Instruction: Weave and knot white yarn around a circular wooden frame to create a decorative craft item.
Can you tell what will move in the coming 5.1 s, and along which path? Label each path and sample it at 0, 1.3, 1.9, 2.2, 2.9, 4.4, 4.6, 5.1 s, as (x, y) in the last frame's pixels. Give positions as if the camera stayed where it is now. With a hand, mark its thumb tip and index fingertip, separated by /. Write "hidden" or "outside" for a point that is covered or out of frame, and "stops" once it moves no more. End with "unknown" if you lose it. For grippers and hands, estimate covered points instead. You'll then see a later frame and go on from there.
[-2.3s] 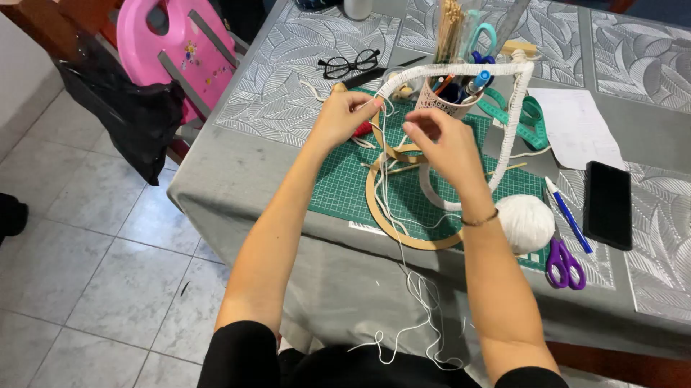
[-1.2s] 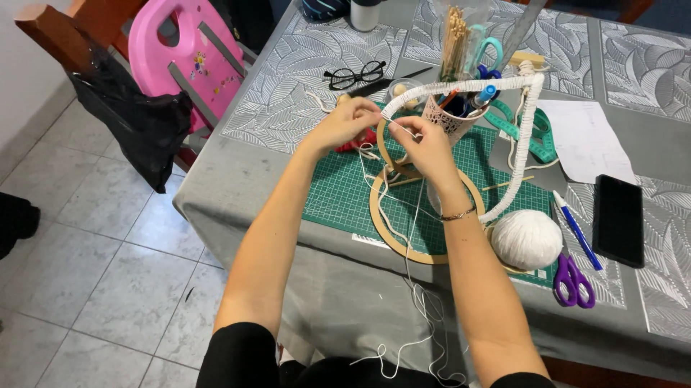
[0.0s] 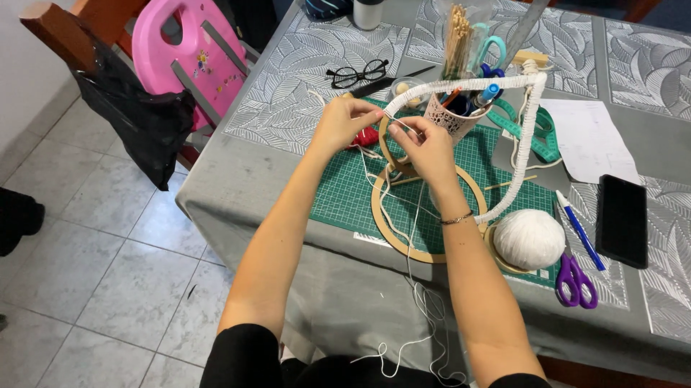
white yarn strand: (416, 205) (389, 203) (417, 213) (417, 214) (415, 211) (392, 204) stops
left hand: (383, 115)/(386, 110) (381, 110)/(386, 114) (391, 126)/(368, 122) (389, 126)/(368, 121) (386, 125)/(369, 120) (377, 114)/(380, 119) (376, 117)/(377, 120) (384, 123)/(384, 128)
right hand: (388, 131)/(392, 127) (361, 144)/(361, 139) (398, 131)/(401, 147) (393, 125)/(393, 128) (390, 134)/(389, 133) (381, 120)/(381, 125) (375, 118)/(375, 126) (394, 118)/(391, 131)

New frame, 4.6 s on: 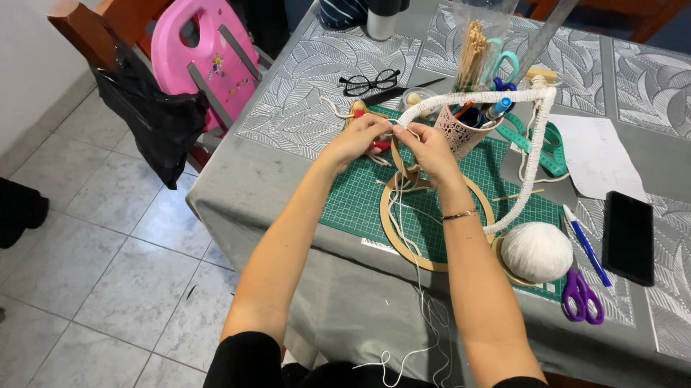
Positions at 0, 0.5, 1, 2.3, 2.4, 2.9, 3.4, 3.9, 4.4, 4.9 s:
white yarn strand: (401, 210) (401, 211) (404, 212) (408, 209) (405, 202) (321, 218) (351, 202) (368, 176) (353, 209) (366, 218)
left hand: (389, 123)/(390, 127) (397, 129)/(396, 135) (395, 130)/(390, 124) (379, 127)/(387, 130) (360, 135)/(364, 143) (125, 368)/(176, 354) (342, 202)/(341, 201) (374, 166)/(367, 166) (336, 312)/(326, 302) (389, 160)/(382, 161)
right hand: (390, 124)/(390, 132) (408, 125)/(404, 137) (401, 130)/(403, 128) (387, 122)/(391, 130) (391, 125)/(393, 130) stops

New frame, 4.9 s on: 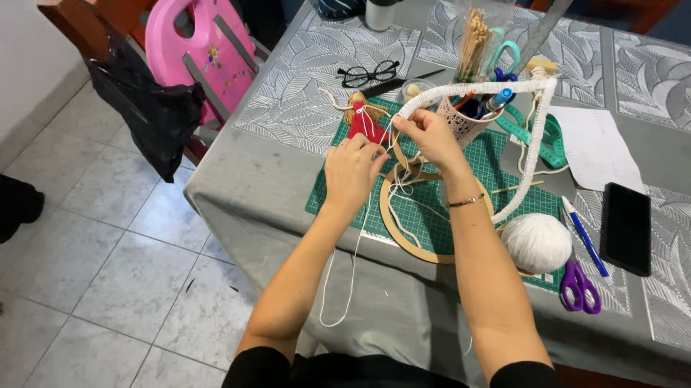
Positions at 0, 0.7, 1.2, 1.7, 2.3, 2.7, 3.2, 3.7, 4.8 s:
white yarn strand: (365, 216) (358, 193) (351, 187) (349, 183) (349, 188) (349, 186) (333, 261) (346, 190) (347, 192)
left hand: (388, 156)/(380, 157) (367, 241)/(363, 236) (386, 118)/(388, 120) (394, 98)/(391, 115) (400, 116)/(398, 114) (397, 108)/(396, 107) (409, 136)/(409, 135) (385, 120)/(377, 131) (387, 130)/(389, 127)
right hand: (390, 122)/(393, 125) (388, 121)/(393, 128) (419, 127)/(422, 127) (428, 141)/(433, 135) (402, 129)/(403, 127) (411, 129)/(409, 130) (409, 126)/(408, 131) (399, 132)/(411, 130) (395, 123)/(412, 123)

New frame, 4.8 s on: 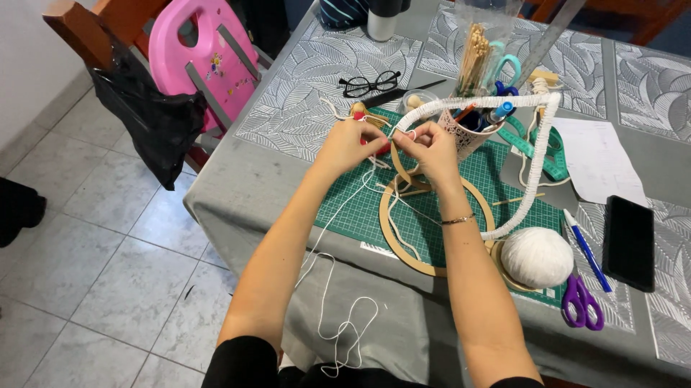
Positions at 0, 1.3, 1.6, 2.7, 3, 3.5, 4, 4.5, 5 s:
left hand: (386, 142)/(388, 139) (394, 139)/(401, 135) (394, 142)/(404, 137) (387, 131)/(389, 125) (385, 138)/(390, 134) (376, 134)/(383, 141) (387, 141)/(386, 138) (392, 145)/(390, 136) (389, 134)/(393, 136)
right hand: (394, 135)/(410, 135) (403, 140)/(403, 133) (400, 139)/(404, 132) (398, 144)/(390, 143) (398, 143)/(389, 142) (399, 140)/(393, 138) (398, 141)/(400, 135) (390, 144)/(394, 134) (404, 137)/(408, 139)

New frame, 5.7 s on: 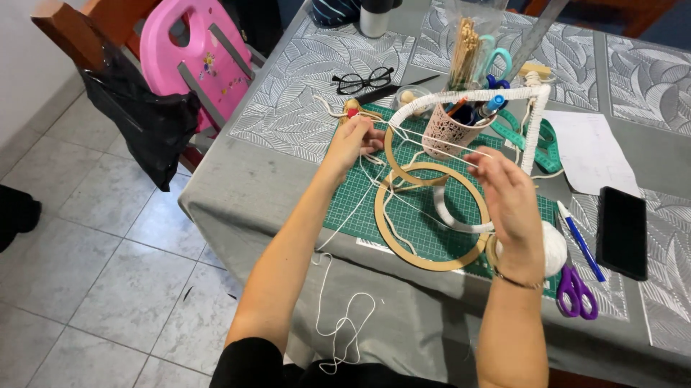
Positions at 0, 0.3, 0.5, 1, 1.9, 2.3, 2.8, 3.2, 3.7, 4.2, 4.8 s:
white yarn strand: (367, 189) (446, 185) (423, 196) (406, 197) (410, 224) (404, 224) (403, 219) (404, 219) (401, 221) (403, 217) (414, 212)
left hand: (370, 122)/(373, 131) (365, 118)/(368, 132) (363, 122)/(367, 136) (372, 148)/(375, 157) (376, 150)/(378, 159) (375, 148)/(377, 158) (379, 152)/(381, 159) (377, 153)/(380, 161) (379, 153)/(382, 159) (377, 139)/(386, 138) (351, 123)/(352, 122)
right hand: (487, 162)/(473, 155) (606, 294)/(585, 263) (502, 323)/(484, 280) (405, 158)/(412, 154) (430, 387)/(435, 381) (437, 230)/(441, 227) (391, 154)/(399, 157) (431, 209)/(433, 215) (400, 374)/(403, 369) (392, 159)/(400, 158) (415, 139)/(420, 147)

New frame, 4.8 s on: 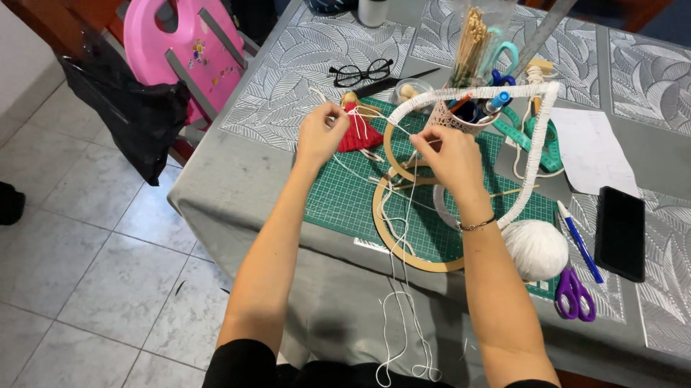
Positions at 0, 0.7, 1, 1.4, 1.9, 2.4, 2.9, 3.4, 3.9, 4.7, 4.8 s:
left hand: (347, 118)/(347, 117) (377, 114)/(381, 113) (376, 112)/(381, 113) (374, 113)/(377, 114) (363, 102)/(364, 97) (389, 125)/(382, 104) (393, 134)/(389, 128) (391, 135)/(386, 131) (385, 127)/(388, 128) stops
right hand: (412, 136)/(416, 144) (398, 130)/(400, 131) (399, 131)/(402, 133) (401, 134)/(402, 136) (365, 150)/(378, 126) (398, 133)/(399, 147) (406, 132)/(410, 133) (412, 124)/(408, 133) (397, 135)/(396, 133) (395, 132)/(406, 128) (393, 135)/(402, 127)

